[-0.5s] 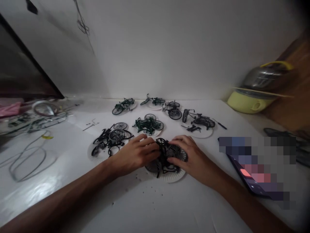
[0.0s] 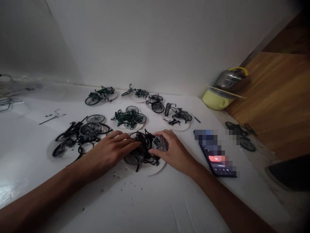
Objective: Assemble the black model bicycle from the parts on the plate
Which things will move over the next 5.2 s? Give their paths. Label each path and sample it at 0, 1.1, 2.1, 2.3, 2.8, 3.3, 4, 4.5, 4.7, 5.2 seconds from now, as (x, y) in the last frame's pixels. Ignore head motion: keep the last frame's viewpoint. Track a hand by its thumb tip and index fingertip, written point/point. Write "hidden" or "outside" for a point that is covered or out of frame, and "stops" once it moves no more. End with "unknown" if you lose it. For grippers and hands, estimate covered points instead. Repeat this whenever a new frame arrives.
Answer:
black spoked model bicycle wheel: (160, 144) (153, 154) (148, 156) (151, 155) (154, 159) (169, 141) (163, 142) (168, 136) (172, 132) (168, 136)
left hand: (128, 148)/(142, 143) (144, 155)/(142, 152) (141, 151)/(137, 144) (140, 147)/(139, 144) (141, 152)/(137, 146) (128, 139)/(130, 136) (131, 139)/(136, 137) (133, 147)/(138, 149) (131, 145)/(135, 143) (130, 136)/(135, 132)
right hand: (150, 149)/(153, 136) (148, 153)/(147, 145) (140, 171)/(139, 141) (141, 169)/(144, 141) (144, 168)/(143, 145) (153, 146)/(159, 130) (150, 146)/(156, 131) (154, 138)/(164, 123) (160, 133)/(167, 121) (155, 139)/(163, 125)

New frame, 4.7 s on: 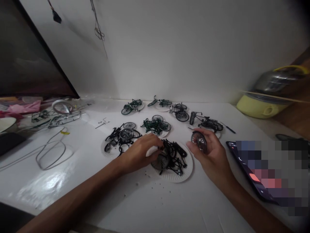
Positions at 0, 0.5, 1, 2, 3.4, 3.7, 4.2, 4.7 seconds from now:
black spoked model bicycle wheel: (200, 142) (195, 145) (193, 145) (192, 146) (205, 139) (203, 139) (200, 141) (195, 145)
left hand: (160, 150)/(163, 148) (159, 142)/(162, 139) (158, 142)/(162, 138) (151, 137)/(157, 135) (182, 150)/(179, 154) (182, 151)/(181, 154) (182, 148)/(185, 148) (168, 138)/(174, 137)
right hand: (187, 141)/(194, 130) (182, 147)/(189, 134) (179, 147)/(187, 133) (180, 147)/(185, 136) (196, 136)/(203, 126) (197, 136)/(200, 126) (195, 137)/(199, 130) (188, 142)/(190, 135)

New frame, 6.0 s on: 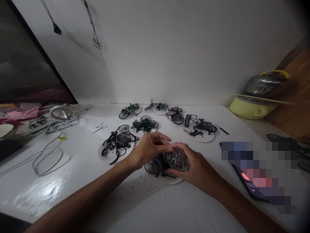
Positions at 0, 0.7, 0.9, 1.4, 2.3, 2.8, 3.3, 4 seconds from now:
black spoked model bicycle wheel: (178, 159) (186, 153) (190, 150) (187, 151) (194, 150) stops
left hand: (175, 149)/(171, 143) (165, 143)/(165, 141) (145, 134)/(147, 135) (153, 143)/(153, 138) (154, 170)/(157, 179) (154, 167)/(156, 173) (162, 162)/(161, 165) (162, 174)/(155, 177)
right hand: (169, 169)/(169, 146) (173, 160)/(179, 140) (178, 153)/(183, 138) (183, 149)/(177, 147) (184, 145)/(180, 145) stops

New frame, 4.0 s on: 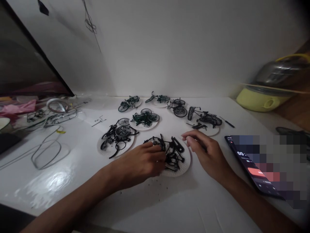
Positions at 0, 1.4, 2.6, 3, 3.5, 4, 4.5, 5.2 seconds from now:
black spoked model bicycle wheel: (199, 143) (199, 144) hidden (192, 141) (194, 142) (187, 146) (182, 157) (181, 159)
small black bicycle part: hidden hidden hidden hidden hidden (172, 145) (171, 150) (171, 154)
left hand: (164, 169)/(156, 172) (161, 168)/(160, 167) (163, 158)/(163, 161) (158, 151)/(167, 151) (162, 153)/(165, 153) (167, 148)/(174, 146) (173, 150)/(173, 145) (174, 152)/(170, 152)
right hand: (188, 138)/(183, 139) (187, 138)/(182, 139) (188, 137)/(181, 138) (182, 141)/(181, 137) (185, 135)/(187, 135) (180, 147)/(177, 135) (174, 159)/(169, 142) (175, 156)/(173, 148)

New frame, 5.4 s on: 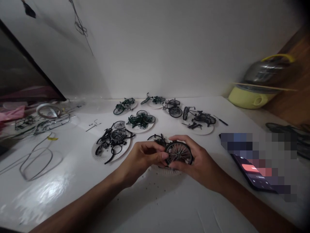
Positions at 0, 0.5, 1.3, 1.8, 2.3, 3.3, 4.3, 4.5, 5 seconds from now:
black spoked model bicycle wheel: (178, 155) (178, 157) (179, 160) (180, 158) (177, 155) (173, 144) (174, 150) (174, 151) (174, 153)
small black bicycle part: (167, 159) hidden hidden hidden hidden (170, 155) (172, 158) (172, 159) (167, 150)
left hand: (170, 155)/(167, 154) (171, 157)/(168, 158) (177, 161)/(170, 159) (170, 153)/(169, 152) (168, 147)/(166, 148) (171, 150)/(169, 138) (173, 157)/(172, 140) (174, 158)/(174, 143) (175, 162)/(171, 137)
right hand: (170, 163)/(169, 141) (169, 169)/(169, 146) (167, 173)/(169, 146) (171, 183)/(170, 142) (170, 178)/(170, 140) (173, 158)/(173, 128) (171, 162)/(172, 134) (171, 164)/(170, 136) (172, 167)/(170, 138)

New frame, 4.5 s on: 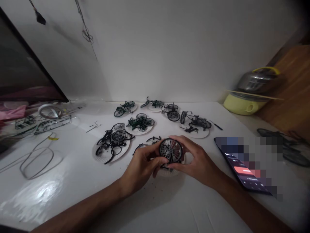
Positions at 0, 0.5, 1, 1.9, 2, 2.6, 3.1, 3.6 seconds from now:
black spoked model bicycle wheel: (170, 151) (171, 153) (179, 147) (195, 155) stops
small black bicycle part: (169, 159) (165, 151) (160, 144) (135, 152) (135, 152) (129, 157) (132, 149) (162, 157)
left hand: (170, 158)/(171, 144) (172, 161)/(168, 139) (159, 148)/(160, 138) (139, 162)/(145, 141) (138, 160)/(145, 142) (136, 149)/(141, 147) (129, 151)/(133, 153) (160, 156)/(164, 153)
right hand: (168, 164)/(168, 138) (169, 167)/(167, 139) (175, 157)/(174, 139) (188, 156)/(193, 145) (187, 154)/(192, 145) (187, 150)/(190, 146) (194, 141)/(191, 143) (167, 166)/(163, 158)

